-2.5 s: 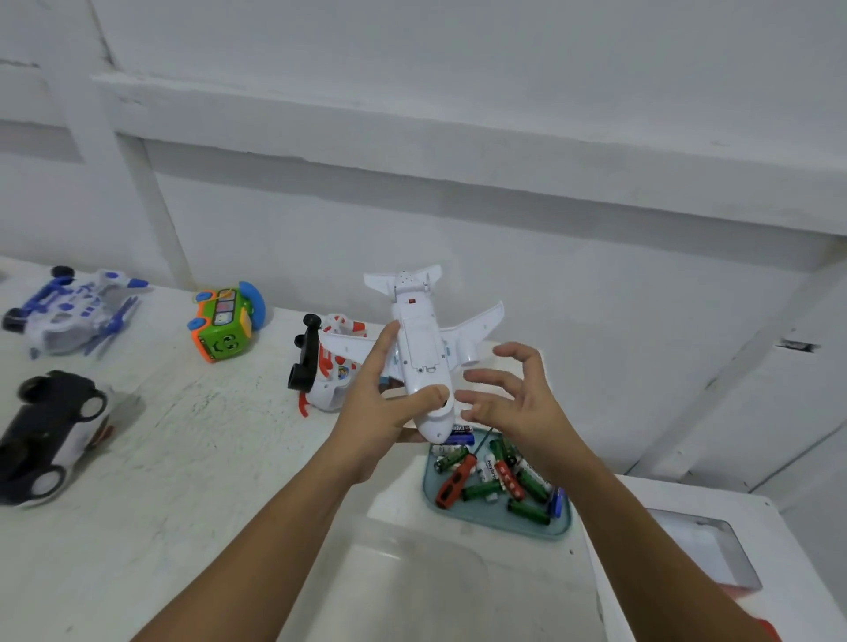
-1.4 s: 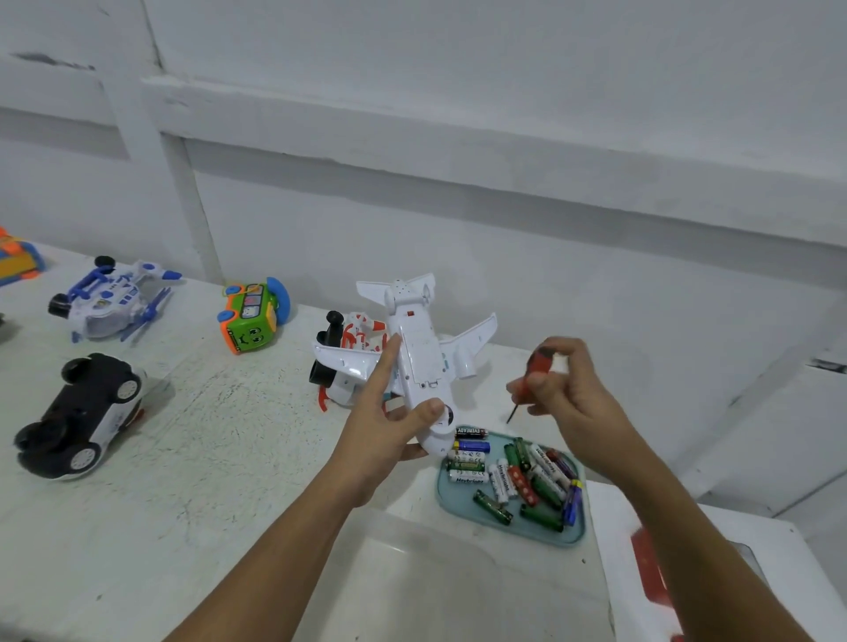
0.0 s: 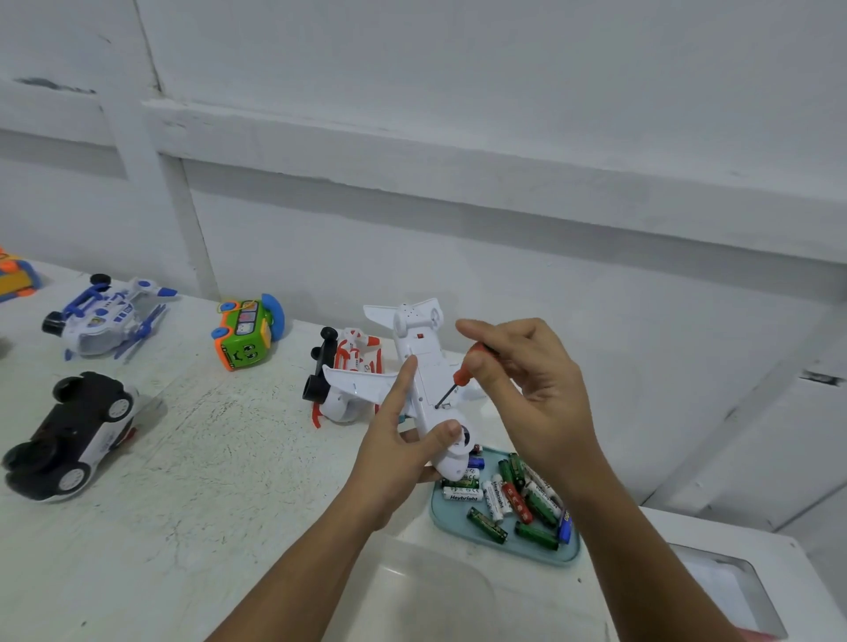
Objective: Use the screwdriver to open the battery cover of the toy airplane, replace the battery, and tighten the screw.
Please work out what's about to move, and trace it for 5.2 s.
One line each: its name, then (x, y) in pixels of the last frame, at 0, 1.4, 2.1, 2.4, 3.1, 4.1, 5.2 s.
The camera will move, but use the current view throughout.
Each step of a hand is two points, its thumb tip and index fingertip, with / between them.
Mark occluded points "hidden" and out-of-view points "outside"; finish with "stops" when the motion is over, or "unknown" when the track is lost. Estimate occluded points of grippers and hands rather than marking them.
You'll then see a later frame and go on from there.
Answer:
white toy airplane: (427, 381) (445, 376) (444, 366) (445, 359) (437, 358) (446, 365) (414, 399)
red-handled screwdriver: (462, 377) (531, 374) (526, 389) (521, 390) (512, 380) (566, 396) (544, 367)
white battery cover: (433, 379) (450, 374) (451, 363) (450, 358) (438, 350) (538, 399) (536, 441)
white AA battery: hidden hidden hidden hidden hidden (453, 364) (424, 395)
white AA battery: hidden hidden hidden hidden hidden (447, 364) (416, 398)
white AA battery: hidden hidden hidden hidden hidden (441, 360) (407, 399)
left hand: (462, 423)/(417, 352) (476, 412)/(447, 351) (477, 406)/(445, 345) (480, 402)/(447, 337) (466, 400)/(441, 362) (479, 414)/(453, 376) (447, 463)/(417, 405)
right hand: (471, 353)/(462, 318) (514, 371)/(567, 329) (506, 385)/(556, 358) (505, 385)/(550, 361) (496, 375)/(543, 349) (540, 403)/(547, 355) (533, 377)/(591, 312)

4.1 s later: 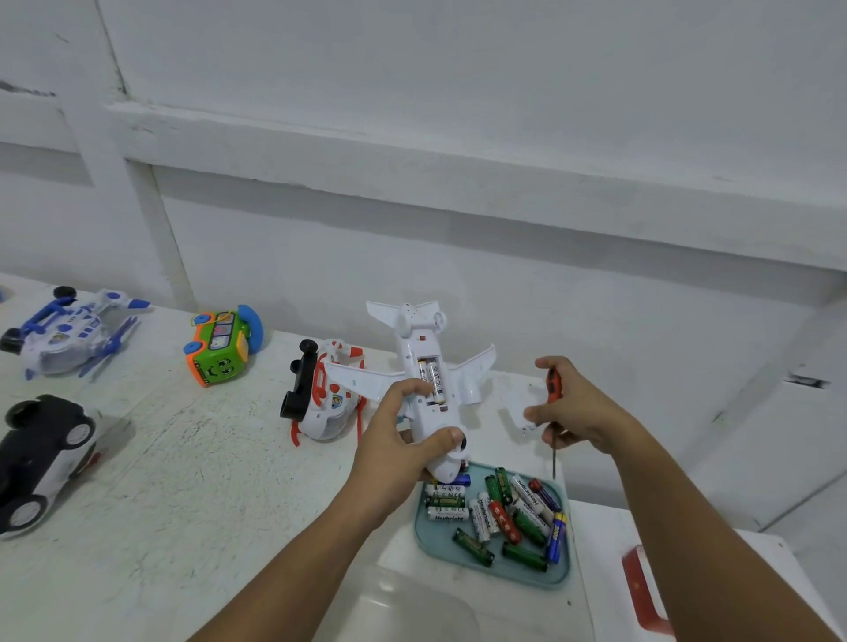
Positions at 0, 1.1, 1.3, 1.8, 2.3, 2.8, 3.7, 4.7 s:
white toy airplane: (427, 381) (392, 422) (348, 444) (296, 526) (319, 572) (331, 582) stops
red-handled screwdriver: (553, 408) (529, 383) (458, 400) (398, 467) (445, 524) (491, 623) (486, 625) (392, 548)
white battery cover: (524, 412) (523, 454) (523, 454) (523, 454) (523, 454) (523, 454) (523, 454) hidden
white AA battery: (435, 380) (406, 404) (384, 419) (370, 485) (385, 526) (377, 588) outside outside
white AA battery: (429, 380) (394, 421) (350, 442) (298, 526) (320, 577) (337, 581) (379, 558) hidden
white AA battery: (422, 376) (385, 422) (340, 443) (287, 526) (311, 574) (326, 580) stops
left hand: (462, 433)/(435, 393) (428, 490)/(396, 428) (384, 523)/(349, 433) outside/(289, 479) outside/(311, 523) outside/(327, 532) outside/(331, 533) outside/(325, 539)
right hand: (527, 415)/(533, 365) (517, 394)/(577, 324) (440, 404)/(512, 336) (386, 466)/(458, 410) (428, 525)/(500, 469) (466, 618)/(556, 567) (458, 619)/(558, 594) (393, 535)/(413, 512)

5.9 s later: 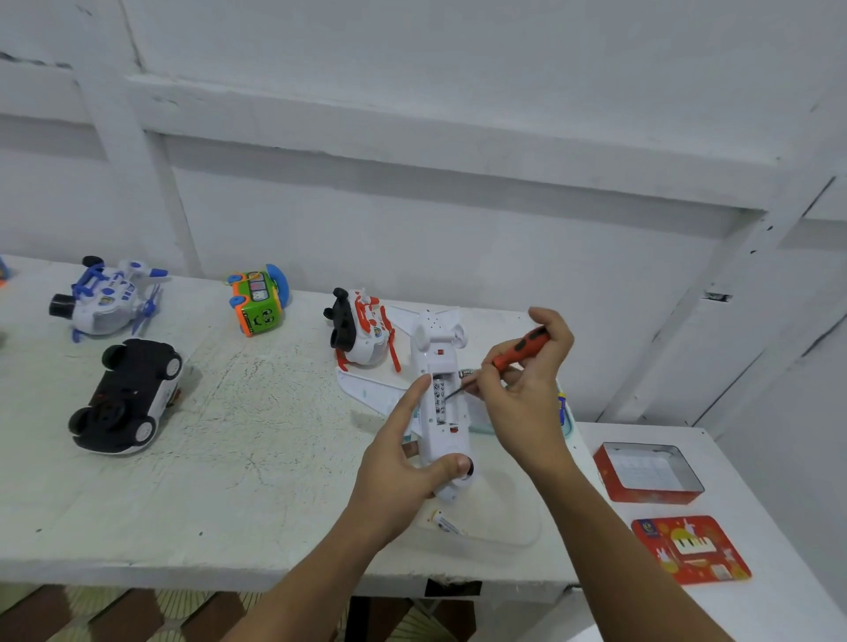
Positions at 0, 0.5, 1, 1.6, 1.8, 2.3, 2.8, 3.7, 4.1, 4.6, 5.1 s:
white toy airplane: (445, 400) (446, 397) (443, 383) (461, 383) (464, 385) (473, 395) (476, 389) (471, 389) (462, 385) (466, 374) (457, 327)
red-handled screwdriver: (499, 363) (495, 357) (504, 360) (504, 341) (516, 333) (533, 336) (535, 343) (539, 370) (568, 409) (569, 427) (531, 344)
white AA battery: (439, 401) (440, 400) (439, 387) (453, 386) (456, 389) (466, 398) (474, 410) (519, 466) stops
left hand: (474, 453)/(430, 373) (475, 448)/(433, 371) (473, 436)/(431, 358) (491, 435)/(447, 360) (492, 437)/(453, 363) (499, 446)/(463, 371) (499, 438)/(468, 363) (492, 444)/(459, 365) (485, 434)/(448, 362) (496, 419)/(454, 352) (487, 372)/(441, 307)
right hand: (488, 367)/(521, 314) (486, 360)/(521, 315) (493, 365)/(526, 306) (496, 344)/(530, 300) (506, 335)/(546, 285) (519, 344)/(552, 280) (525, 346)/(560, 288) (538, 352)/(561, 314) (553, 391)/(565, 363) (550, 415)/(556, 383) (521, 333)/(529, 310)

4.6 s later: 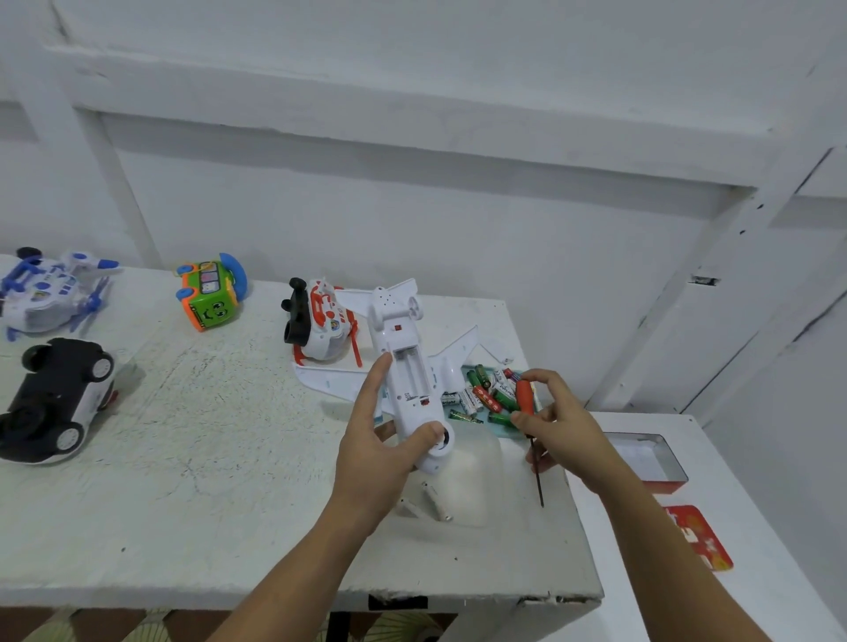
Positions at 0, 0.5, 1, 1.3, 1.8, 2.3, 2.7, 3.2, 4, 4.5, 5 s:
white toy airplane: (409, 375) (402, 322) (374, 282) (373, 278) (377, 287) (397, 297) (411, 302) (422, 299) (420, 292) (420, 291) (432, 297)
red-handled screwdriver: (531, 426) (499, 333) (465, 311) (458, 321) (464, 327) stops
white AA battery: hidden hidden (490, 361) (490, 361) (490, 361) (493, 367) (494, 373) (482, 310) (434, 281) (428, 282) (434, 287)
left hand: (443, 423)/(394, 350) (434, 371)/(385, 300) (404, 326)/(360, 267) (399, 321)/(364, 264) (400, 324)/(366, 271) (421, 335)/(383, 278) (437, 343)/(396, 285) (461, 356)/(410, 284) (430, 330)/(408, 270) (432, 330)/(407, 266) (439, 338)/(423, 273)
right hand: (510, 414)/(517, 379) (485, 325)/(495, 299) (458, 313)/(464, 291) (449, 324)/(460, 301) (462, 314)/(471, 296) (492, 366)/(483, 362) (501, 380)/(489, 379) (480, 320)/(474, 307) (431, 290)/(424, 282) (428, 291)/(421, 285) (440, 297)/(431, 290)

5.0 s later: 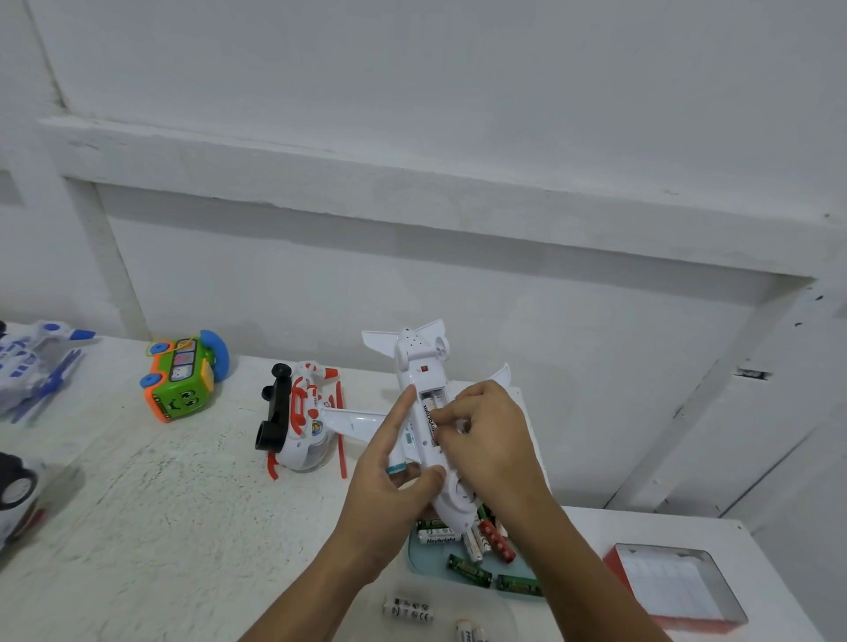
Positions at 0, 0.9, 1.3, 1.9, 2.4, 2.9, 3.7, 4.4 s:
white toy airplane: (431, 417) (404, 424) (412, 431) (426, 431) (432, 430) (430, 427) (439, 419) (433, 430)
white AA battery: (431, 416) (402, 431) (411, 438) (425, 438) (432, 437) (427, 427) (436, 419) (432, 436)
white AA battery: (514, 514) (514, 514) (506, 504) (516, 453) (472, 400) (435, 425) (441, 419) (438, 433)
left hand: (438, 469)/(421, 387) (414, 471)/(388, 394) (422, 476)/(396, 399) (433, 478)/(411, 399) (439, 479)/(420, 398) (436, 477)/(422, 393) (443, 468)/(428, 386) (439, 475)/(419, 397)
right hand: (442, 413)/(432, 400) (489, 480)/(479, 457) (492, 520)/(487, 489) (518, 458)/(498, 446) (463, 405)/(477, 379) (428, 424)/(433, 406) (445, 426)/(432, 395) (515, 506)/(497, 481)

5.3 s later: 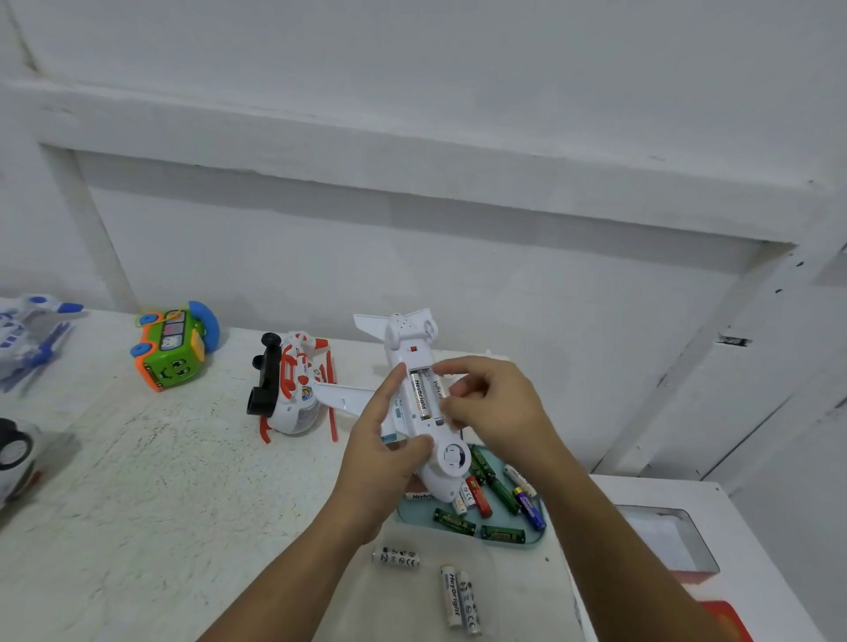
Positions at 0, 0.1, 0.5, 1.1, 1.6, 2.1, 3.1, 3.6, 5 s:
white toy airplane: (422, 396) (422, 395) (420, 385) (409, 377) (407, 375) (409, 375) (406, 373) (386, 362) (399, 373)
red-handled screwdriver: (458, 407) (458, 407) (458, 407) (458, 407) (458, 407) hidden hidden (455, 392) (457, 325)
white battery cover: (492, 422) (492, 422) (492, 422) (492, 422) (493, 415) (428, 367) (409, 371) (388, 359) (401, 369)
white AA battery: (418, 396) (420, 393) (416, 387) (404, 378) (403, 376) (408, 372) hidden hidden hidden
white AA battery: (425, 394) (425, 393) (421, 384) (410, 377) (409, 375) hidden hidden hidden hidden
white AA battery: (441, 390) (433, 389) (427, 381) (415, 373) (414, 370) hidden hidden hidden hidden
left hand: (427, 439)/(410, 362) (425, 439)/(412, 360) (423, 433)/(409, 354) (418, 420)/(395, 349) (419, 416)/(394, 350) (424, 419)/(399, 348) (418, 414)/(397, 346) (402, 396)/(372, 336) (418, 400)/(381, 340)
right hand: (448, 405)/(431, 372) (444, 405)/(429, 379) (428, 396)/(448, 389) (479, 389)/(482, 372) (496, 425)/(492, 407) (420, 379)/(423, 360) (423, 372)/(412, 353) (458, 387)/(461, 364) (453, 329)/(491, 284)

